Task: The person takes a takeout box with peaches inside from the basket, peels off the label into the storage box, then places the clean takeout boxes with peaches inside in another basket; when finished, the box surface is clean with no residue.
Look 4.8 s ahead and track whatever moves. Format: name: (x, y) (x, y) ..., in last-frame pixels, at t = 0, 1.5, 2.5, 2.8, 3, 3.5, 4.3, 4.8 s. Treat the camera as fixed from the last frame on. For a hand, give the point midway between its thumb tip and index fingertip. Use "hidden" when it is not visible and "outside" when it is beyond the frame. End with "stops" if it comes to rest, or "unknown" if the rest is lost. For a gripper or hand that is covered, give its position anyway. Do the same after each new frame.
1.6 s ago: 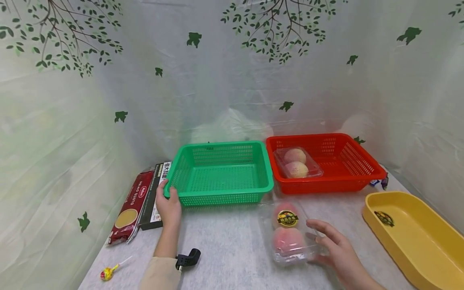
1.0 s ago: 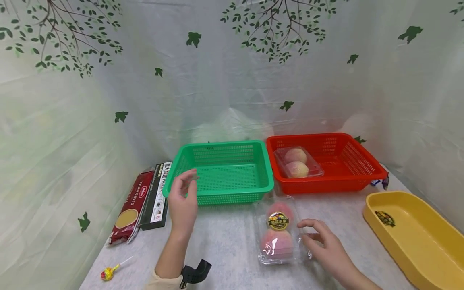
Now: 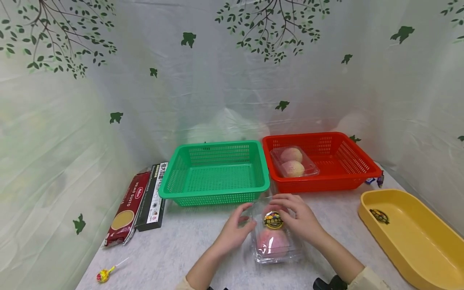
round black and gold label: (273, 221) (274, 222) (275, 223) (276, 224) (279, 225) (315, 209) (394, 205) (399, 221)
right hand: (266, 207) (262, 214) (265, 216) (267, 219) (272, 216) (311, 198) (390, 200) (394, 215)

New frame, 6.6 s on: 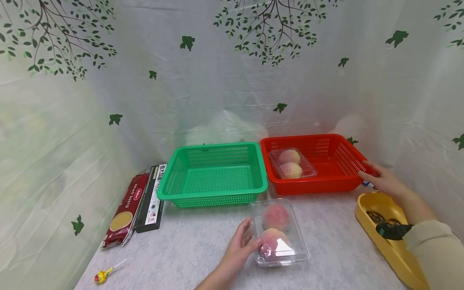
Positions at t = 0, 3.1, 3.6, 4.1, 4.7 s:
clear plastic box of two pink peaches: (278, 232) (315, 160) (322, 156) (326, 157) (318, 159)
left hand: (248, 226) (290, 154) (303, 148) (308, 153) (297, 154)

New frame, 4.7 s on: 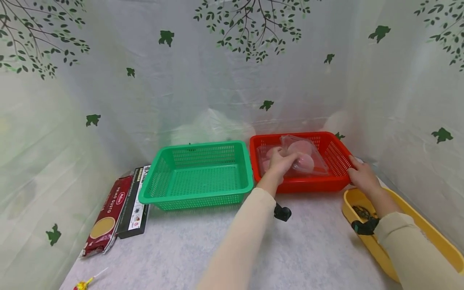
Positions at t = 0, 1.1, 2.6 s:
clear plastic box of two pink peaches: (304, 156) (314, 159) (317, 162)
left hand: (284, 151) (298, 154) (305, 167)

